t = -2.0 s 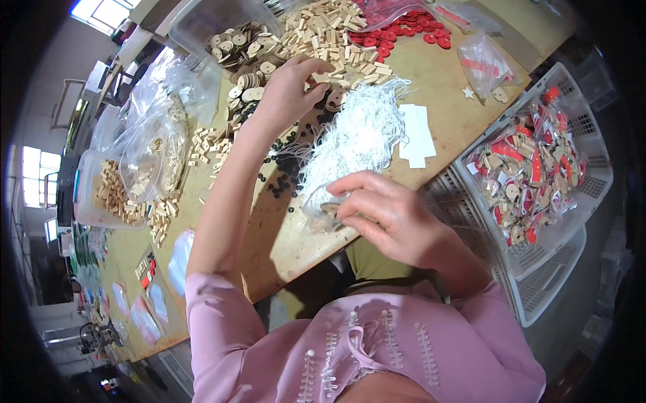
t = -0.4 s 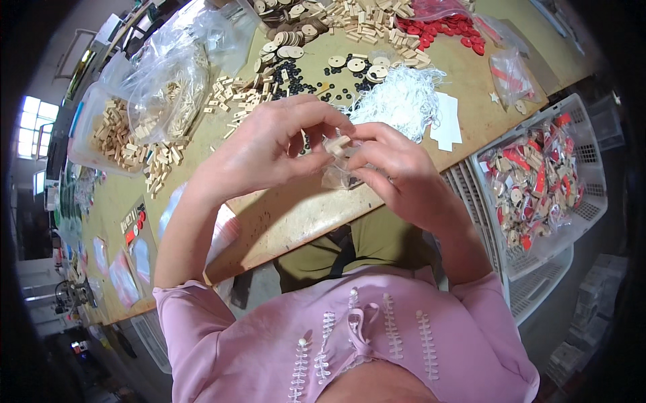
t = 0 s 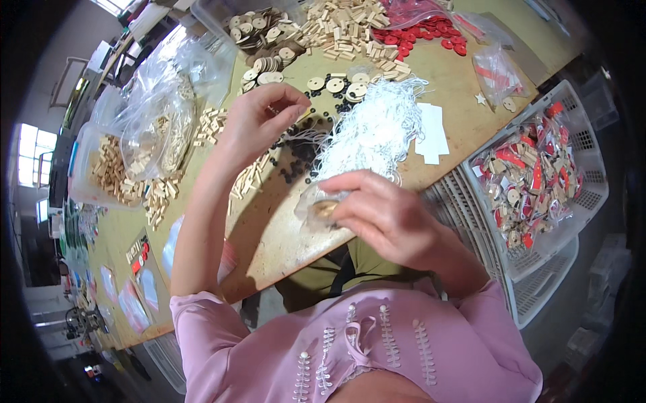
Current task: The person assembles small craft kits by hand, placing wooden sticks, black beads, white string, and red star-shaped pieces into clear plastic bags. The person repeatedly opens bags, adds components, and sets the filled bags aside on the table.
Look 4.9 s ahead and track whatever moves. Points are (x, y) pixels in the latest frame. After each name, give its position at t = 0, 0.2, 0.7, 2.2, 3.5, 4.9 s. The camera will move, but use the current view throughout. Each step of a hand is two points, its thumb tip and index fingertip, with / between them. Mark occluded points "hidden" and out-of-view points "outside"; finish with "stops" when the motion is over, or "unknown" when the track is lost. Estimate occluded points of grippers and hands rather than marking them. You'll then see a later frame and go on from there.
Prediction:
clear zip bag of craft parts: (318, 209) (324, 207) (328, 200) (301, 220) (336, 199) (327, 192)
left hand: (302, 108)/(305, 102) (331, 76)/(330, 69) (341, 58)/(344, 51) (280, 199)/(281, 182) (335, 218)/(327, 209) (321, 212)/(319, 211)
right hand: (343, 221)/(339, 212) (344, 218)/(342, 210) (345, 212)/(344, 203) (334, 216)/(326, 213) (421, 25)/(406, 11) (437, 73)/(440, 66)

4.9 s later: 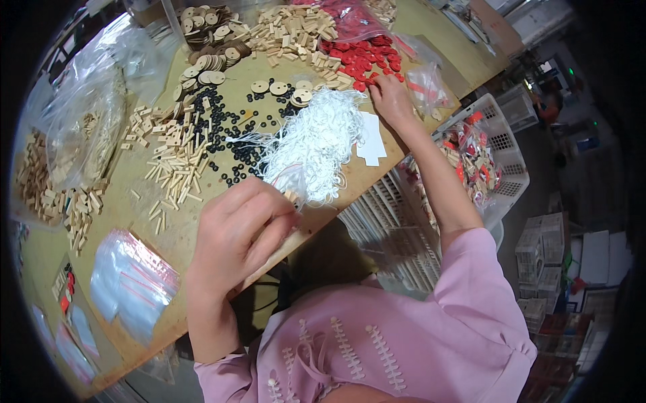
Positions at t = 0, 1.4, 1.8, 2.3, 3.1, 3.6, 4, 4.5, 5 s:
clear zip bag of craft parts: (291, 191) (280, 209) (281, 214) (277, 213) (284, 222) (312, 239) (330, 249) (319, 237) (275, 244)
red strip with yellow stars: hidden (371, 142) (369, 145) (300, 159) (290, 220) (317, 236) (335, 246) (323, 229) (271, 239)
piece of white string: hidden hidden hidden hidden hidden hidden (273, 180) (216, 119) (282, 233)
red round discs: (371, 80) (281, 180) (286, 188) (290, 193) hidden hidden hidden hidden hidden
left hand: (284, 214)/(285, 212) (268, 187)/(267, 181) (274, 194)/(271, 186) (278, 209)/(278, 197) (282, 213)/(285, 202) (333, 286)/(327, 275) (273, 186)/(276, 174) (205, 133)/(206, 131) (282, 266)/(269, 251)
right hand: (370, 86)/(374, 81) (375, 162)/(375, 148) (386, 141)/(380, 134) (341, 131)/(315, 129) (306, 203)/(304, 198) (347, 270)/(345, 266) (350, 258)/(348, 253) (337, 245)/(332, 240) (296, 253)/(279, 253)

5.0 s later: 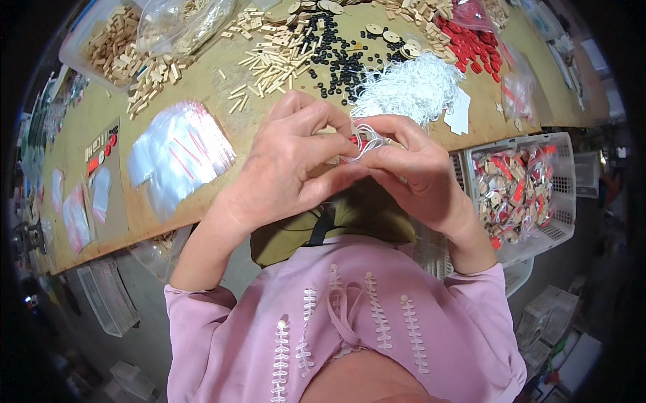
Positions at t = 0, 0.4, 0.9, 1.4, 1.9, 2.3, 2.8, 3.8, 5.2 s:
clear zip bag of craft parts: (355, 148) (325, 166) (328, 164) (331, 156) (358, 172) (518, 167) hidden hidden hidden
clear zip bag of craft parts: hidden hidden hidden hidden hidden hidden hidden (291, 151) (244, 119)
red strip with yellow stars: (354, 142) (331, 158) (323, 165) (320, 164) (347, 178) hidden hidden hidden hidden
piece of white string: (367, 140) (323, 165) (339, 167) (338, 159) hidden hidden hidden hidden hidden
left hand: (353, 172)/(349, 150) (327, 187)/(326, 141) (315, 142)/(317, 137) (313, 140)/(313, 137) (321, 176)/(320, 178) (182, 170)/(175, 179) (175, 180)/(173, 178) (286, 161)/(283, 153) (157, 107)/(153, 97)
right hand: (369, 167)/(357, 157) (351, 172)/(341, 166) (345, 143)/(340, 136) (355, 132)/(349, 127) (389, 152)/(384, 149) (545, 168)/(544, 160) (406, 143)/(398, 138) (307, 165)/(314, 178) (260, 111)/(251, 107)

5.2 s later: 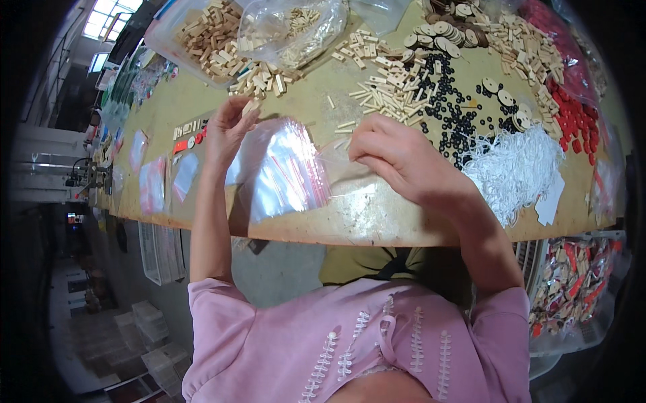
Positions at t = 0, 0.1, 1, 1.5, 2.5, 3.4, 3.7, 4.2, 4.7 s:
clear zip bag of craft parts: (348, 166) (345, 170) (358, 168) (348, 155) (357, 212) (356, 172) (360, 172) (361, 181) hidden
long wooden blocks: (250, 107) (276, 113) (370, 184) (357, 172) (367, 219) (362, 190) hidden hidden hidden
short wooden blocks: hidden hidden (333, 53) (337, 109) hidden hidden hidden hidden hidden
left hand: (258, 115)/(254, 103) (281, 125)/(279, 104) (332, 60)/(338, 52) (328, 119)/(337, 88) (337, 98)/(330, 93) (356, 122)/(352, 118) (347, 132)/(343, 128) (306, 116)/(313, 118) (438, 165)/(430, 116)
right hand: (366, 161)/(359, 156) (364, 165)/(357, 159) (361, 155)/(358, 148) (365, 150)/(362, 145) (355, 195)/(350, 193) (373, 156)/(365, 150) (375, 156)/(371, 154) (369, 163)/(359, 160) (364, 268)/(354, 261)

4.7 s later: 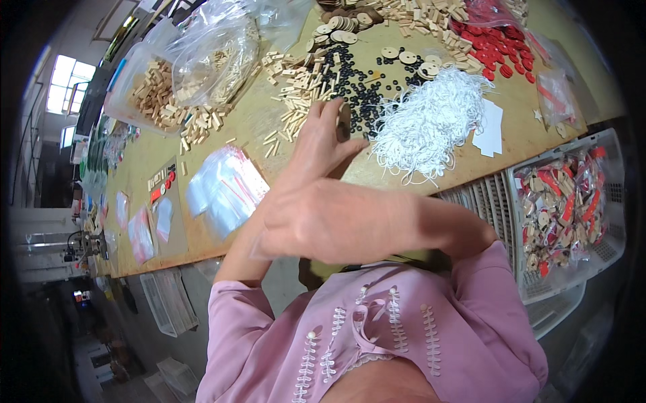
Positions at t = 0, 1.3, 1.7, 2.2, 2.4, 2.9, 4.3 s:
clear zip bag of craft parts: hidden (356, 233) (353, 233) (351, 234) (350, 236) (347, 238) (322, 160)
handful of black beads: hidden (347, 113) (346, 115) (347, 116) (353, 111) (333, 113) (308, 134)
left hand: (361, 143)/(339, 103) (317, 99)/(354, 94) (327, 104)/(357, 96) (335, 108)/(357, 99) (343, 109)/(355, 100) (324, 99)/(343, 92) (260, 105)/(316, 98)
right hand: (296, 247)/(287, 243) (374, 231)/(370, 228) (370, 230)/(367, 230) (369, 233)/(366, 231) (368, 234)/(366, 232) (366, 236)/(364, 233) (329, 173)/(326, 164)

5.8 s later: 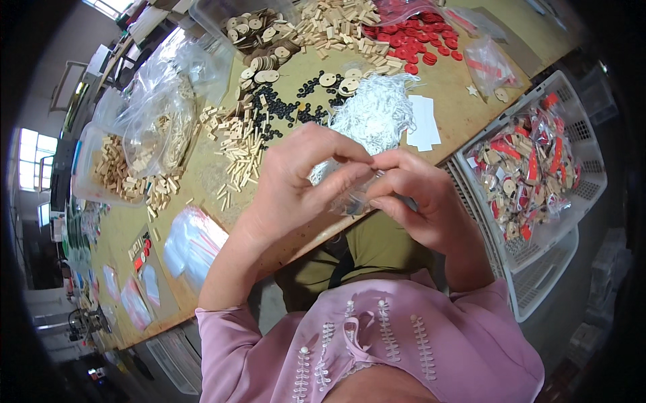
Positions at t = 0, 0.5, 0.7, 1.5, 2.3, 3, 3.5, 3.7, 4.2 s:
clear zip bag of craft parts: (353, 193) (401, 190) (416, 177) (412, 165) (396, 164) (403, 169) (404, 173) stops
handful of black beads: (351, 207) (393, 201) (411, 188) (411, 177) hidden hidden hidden hidden hidden
bunch of flat wooden pieces: hidden hidden hidden (357, 54) (395, 168) (405, 168) (406, 173) stops
left hand: (355, 159)/(355, 151) (311, 61)/(323, 52) (316, 59)/(320, 54) (363, 60)/(363, 52) (336, 88)/(352, 73) (304, 63)/(308, 59) (315, 66)/(308, 67) (318, 72)/(320, 67) (322, 62)/(322, 56)
right hand: (379, 198)/(377, 193) (429, 196)/(432, 193) (442, 187)/(444, 184) (438, 172)/(438, 165) (417, 179)/(419, 172) (428, 184)/(428, 180) stops

